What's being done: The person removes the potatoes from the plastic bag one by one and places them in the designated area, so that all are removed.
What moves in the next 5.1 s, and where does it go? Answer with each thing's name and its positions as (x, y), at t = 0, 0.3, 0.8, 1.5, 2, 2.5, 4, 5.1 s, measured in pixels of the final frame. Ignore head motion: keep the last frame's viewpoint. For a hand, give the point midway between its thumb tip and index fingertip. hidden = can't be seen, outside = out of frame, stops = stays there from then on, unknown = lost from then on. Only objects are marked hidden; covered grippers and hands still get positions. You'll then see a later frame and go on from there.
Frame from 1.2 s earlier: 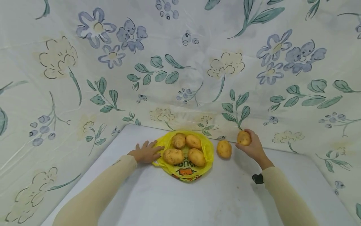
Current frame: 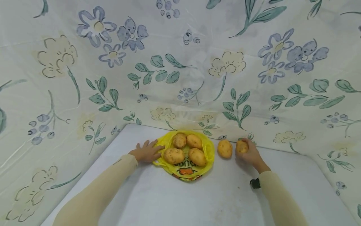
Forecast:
right hand: (229, 145) (229, 146) (226, 145) (226, 147) (226, 147) (226, 147) (238, 139) (230, 140)

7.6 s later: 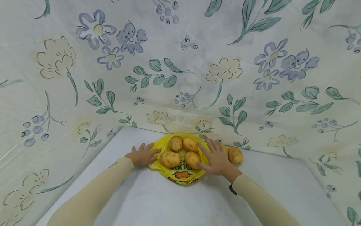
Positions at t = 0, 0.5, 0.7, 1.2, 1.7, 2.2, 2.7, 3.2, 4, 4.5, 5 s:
right hand: (187, 152) (181, 155) (179, 157) (177, 160) unknown

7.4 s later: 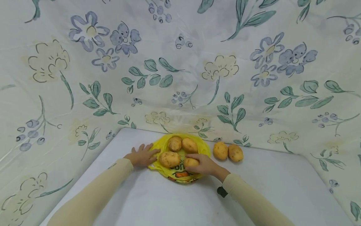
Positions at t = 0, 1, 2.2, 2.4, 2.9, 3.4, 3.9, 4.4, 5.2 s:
oval yellow potato: (191, 164) (188, 167) (191, 164) (192, 163) (192, 162) (195, 160) (197, 159) (201, 157) (204, 156)
right hand: (176, 161) (174, 166) (176, 163) (177, 163) (177, 162) (180, 159) (183, 157) (185, 155) (190, 154)

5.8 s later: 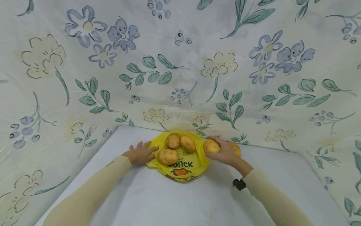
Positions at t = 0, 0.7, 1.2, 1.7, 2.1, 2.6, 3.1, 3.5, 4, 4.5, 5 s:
oval yellow potato: (212, 148) (220, 142) (224, 141) (229, 139) (234, 137) (239, 135) (242, 138) (245, 140) (246, 142) (248, 143) (249, 145)
right hand: (196, 145) (205, 140) (208, 138) (215, 137) (219, 134) (225, 133) (228, 135) (230, 137) (232, 139) (233, 140) (235, 142)

